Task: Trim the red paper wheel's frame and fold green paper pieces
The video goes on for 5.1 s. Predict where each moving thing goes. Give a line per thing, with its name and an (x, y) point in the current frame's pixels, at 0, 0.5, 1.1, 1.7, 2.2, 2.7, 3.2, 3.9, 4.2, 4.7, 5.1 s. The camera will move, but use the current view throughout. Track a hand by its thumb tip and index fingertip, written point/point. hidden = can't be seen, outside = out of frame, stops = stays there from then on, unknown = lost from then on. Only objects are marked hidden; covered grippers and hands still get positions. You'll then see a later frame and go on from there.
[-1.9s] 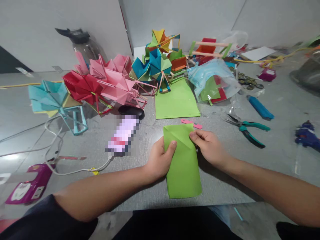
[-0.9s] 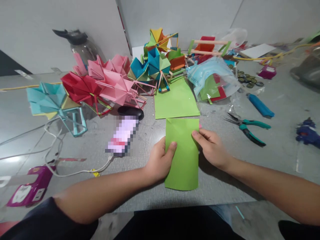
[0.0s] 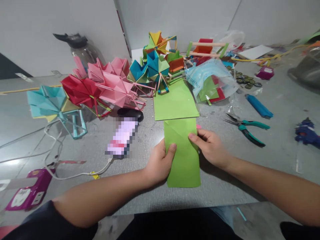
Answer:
folded green paper sheet: (182, 152) (184, 159) (180, 152) (183, 153) (180, 147) (185, 154) (187, 159) (181, 152) (177, 146) (168, 134) (165, 131)
left hand: (176, 142)/(180, 140) (181, 146)/(183, 149) (173, 138)/(176, 141) (177, 142)/(179, 144) (173, 141)/(177, 140) (180, 145)/(182, 147) (183, 148)/(184, 149) (174, 137)/(176, 140) (170, 134)/(172, 138) (162, 127)/(163, 131) (155, 122)/(158, 123)
right hand: (186, 134)/(189, 143) (198, 119)/(193, 131) (193, 123)/(192, 137) (201, 116)/(188, 124) (190, 136)/(180, 151) (189, 140)/(175, 151) unknown

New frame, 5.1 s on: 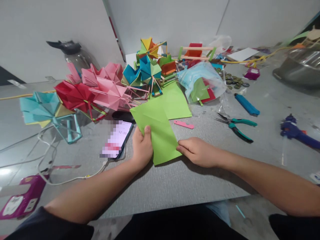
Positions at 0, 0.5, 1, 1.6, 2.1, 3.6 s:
folded green paper sheet: (158, 132) (153, 128) (172, 148) (174, 149) (180, 155) (174, 143)
left hand: (148, 124)/(152, 125) (145, 122)/(148, 122) (169, 136)/(167, 138) (170, 137)/(169, 140) (165, 139)/(167, 138) (171, 145)/(164, 133)
right hand: (175, 149)/(186, 155) (182, 160)/(194, 159) (174, 136)/(181, 141) (177, 134)/(176, 139) (181, 132)/(178, 132) (181, 132)/(182, 131)

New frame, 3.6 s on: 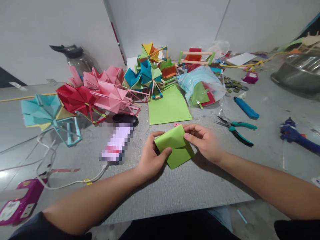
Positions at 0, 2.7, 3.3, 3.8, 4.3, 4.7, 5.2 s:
folded green paper sheet: (174, 146) (198, 212) (196, 210) (196, 208) (194, 201) (188, 154) (183, 147)
left hand: (172, 148)/(164, 136) (210, 200)/(210, 186) (207, 200)/(226, 185) (216, 210)/(228, 178) (203, 172)/(188, 158) (184, 148)/(181, 141) (181, 146)/(177, 148)

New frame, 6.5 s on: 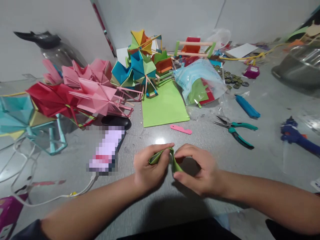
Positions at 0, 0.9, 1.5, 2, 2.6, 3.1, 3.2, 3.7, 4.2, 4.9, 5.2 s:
folded green paper sheet: (169, 159) (173, 171) (178, 163) (180, 160) (178, 159) (177, 156) (177, 159) (176, 162) (173, 164) (172, 168) (171, 170)
left hand: (168, 149)/(173, 147) (179, 169)/(179, 163) (176, 161)/(176, 152) (172, 157)/(177, 145) (169, 149)/(173, 149) (171, 148)/(171, 146) (172, 148)/(172, 149) (170, 149)/(171, 153) (167, 150)/(168, 154) (173, 155)/(172, 158) (173, 157)/(173, 159)
right hand: (175, 169)/(175, 162) (180, 166)/(178, 165) (188, 151)/(188, 154) (190, 149)/(190, 152) (185, 146)/(180, 145) (183, 145)/(179, 146) (183, 146)/(179, 147) (182, 153)/(179, 151) (181, 155)/(174, 155) (179, 164)/(176, 164) (179, 166)/(177, 166)

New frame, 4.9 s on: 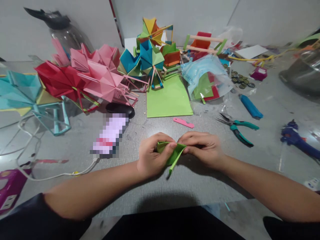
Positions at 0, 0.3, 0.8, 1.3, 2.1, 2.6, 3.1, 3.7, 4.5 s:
folded green paper sheet: (174, 154) (173, 156) (173, 159) (173, 160) (179, 151) (180, 149) (180, 149) stops
left hand: (175, 142)/(174, 145) (176, 144)/(175, 147) (176, 146)/(175, 149) (175, 151)/(177, 152) (175, 145)/(183, 143) (172, 143)/(178, 141) (175, 146)/(181, 143) (176, 144)/(181, 142) (173, 141)/(176, 140)
right hand: (180, 152)/(178, 151) (180, 153)/(178, 153) (180, 155)/(179, 155) (183, 151)/(182, 154) (190, 144)/(191, 149) (192, 143)/(192, 146) (184, 144)/(184, 147) (185, 145)/(185, 146) (188, 138)/(186, 144)

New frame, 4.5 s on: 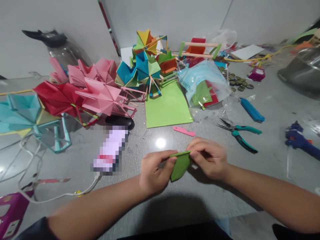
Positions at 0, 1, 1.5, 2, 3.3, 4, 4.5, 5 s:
folded green paper sheet: (180, 164) (187, 171) (180, 157) (167, 133) (184, 143) (179, 138) (180, 149) (179, 146)
left hand: (175, 156)/(178, 154) (177, 151)/(173, 161) (168, 140)/(165, 151) (155, 132)/(155, 141) (192, 165)/(187, 177) (188, 158)/(185, 162) (169, 149)/(166, 137) (168, 149)/(175, 145)
right hand: (190, 152)/(188, 158) (176, 152)/(189, 158) (178, 152)/(186, 155) (182, 148)/(181, 142) (191, 154)/(192, 178) (201, 136)/(189, 138) (184, 150)/(183, 153) (185, 147)/(180, 139)

